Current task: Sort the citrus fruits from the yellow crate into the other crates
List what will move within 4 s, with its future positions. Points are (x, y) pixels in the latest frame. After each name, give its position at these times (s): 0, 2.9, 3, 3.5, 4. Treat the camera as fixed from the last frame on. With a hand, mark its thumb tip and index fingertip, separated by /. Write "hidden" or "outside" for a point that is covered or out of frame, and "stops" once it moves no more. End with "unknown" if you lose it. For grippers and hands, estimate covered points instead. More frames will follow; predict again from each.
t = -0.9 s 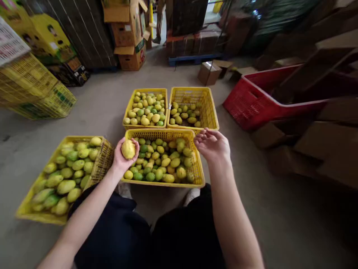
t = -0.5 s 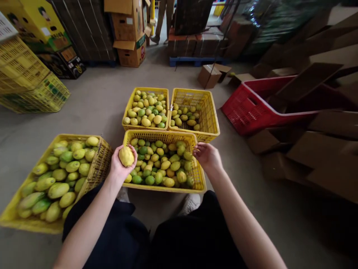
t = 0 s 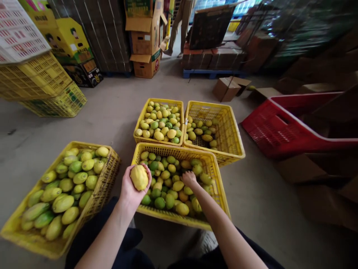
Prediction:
yellow lemon: (139, 177) (166, 164) (169, 165) (163, 169) (162, 169)
left hand: (137, 165)/(140, 163) (161, 153)/(168, 155) (162, 154)/(169, 156) (157, 158)/(164, 161) (156, 161)/(171, 166)
right hand: (178, 177)/(179, 177) (196, 157)/(189, 156) (198, 158)/(191, 157) (198, 165)/(193, 167) (190, 167)/(183, 168)

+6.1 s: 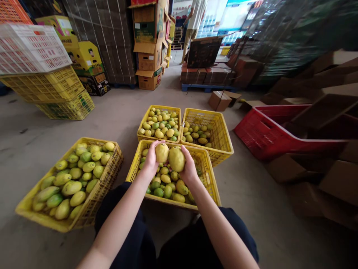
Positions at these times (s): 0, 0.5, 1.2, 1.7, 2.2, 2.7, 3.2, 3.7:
yellow lemon: (162, 152) (160, 156) (161, 156) (162, 150) (157, 150) (158, 148) (163, 141) (163, 141)
large greenish-yellow lemon: (177, 158) (176, 163) (175, 156) (177, 156) (180, 157) (179, 151) (187, 145) (184, 143)
left hand: (157, 141)/(165, 141) (158, 146)/(164, 143) (157, 147)/(163, 145) (156, 143)/(161, 141) (149, 138)/(158, 139) (154, 143)/(161, 139) (172, 148)/(161, 134) (164, 139)/(162, 134)

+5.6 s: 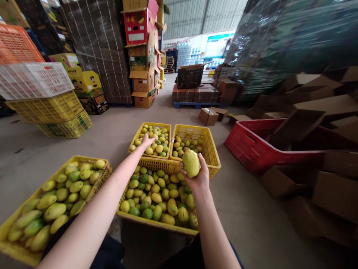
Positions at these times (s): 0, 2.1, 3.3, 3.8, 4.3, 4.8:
large pale yellow lemon: hidden hidden hidden hidden (182, 180) (203, 182)
right hand: (197, 152)/(189, 151) (185, 171)/(181, 164) (198, 169)/(197, 162) (203, 171)/(201, 165) (184, 167)/(182, 166) (206, 166)/(201, 170)

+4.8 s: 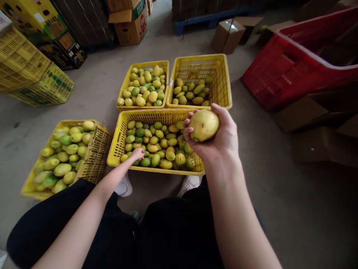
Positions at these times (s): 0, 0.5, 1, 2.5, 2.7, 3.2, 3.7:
large pale yellow lemon: (204, 126) (217, 122) (216, 123) (156, 120) (146, 119) (134, 116) (132, 116)
yellow-green lemon: hidden hidden (161, 136) (124, 125) (118, 124) (117, 122) (116, 121)
left hand: (147, 153)/(146, 155) (160, 140)/(158, 134) (168, 134)/(163, 134) (123, 108)/(126, 110) (116, 106)/(118, 108) (113, 106)/(116, 101) (111, 104)/(113, 100)
right hand: (212, 100)/(202, 109) (227, 101)/(217, 105) (227, 102)/(220, 105) (163, 106)/(156, 108) (147, 112)/(149, 109) (128, 114)/(135, 104) (126, 112)/(134, 106)

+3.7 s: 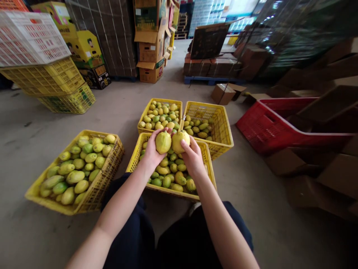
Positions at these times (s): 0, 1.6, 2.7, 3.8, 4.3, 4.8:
large pale yellow lemon: (181, 142) (179, 147) (179, 149) stops
left hand: (161, 129)/(166, 128) (160, 131)/(163, 133) (157, 136)/(161, 134) (153, 134)/(158, 133) (152, 136)/(160, 133) (154, 135)/(161, 134)
right hand: (181, 139)/(180, 135) (181, 135)/(180, 139) (184, 135)/(181, 139) (183, 139)/(180, 141) (185, 142)/(180, 142) (188, 138)/(181, 140)

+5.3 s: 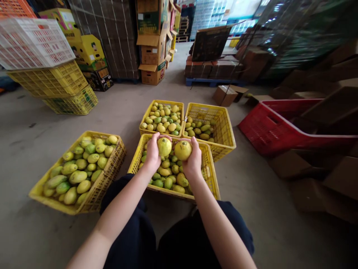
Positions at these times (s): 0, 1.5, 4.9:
large pale yellow lemon: (183, 149) (180, 145) (167, 132)
yellow-green lemon: (164, 146) (160, 145) (155, 142)
left hand: (159, 134)/(166, 137) (156, 131)/(163, 134) (148, 130)/(154, 132)
right hand: (191, 136)/(183, 139) (174, 146)/(181, 137) unknown

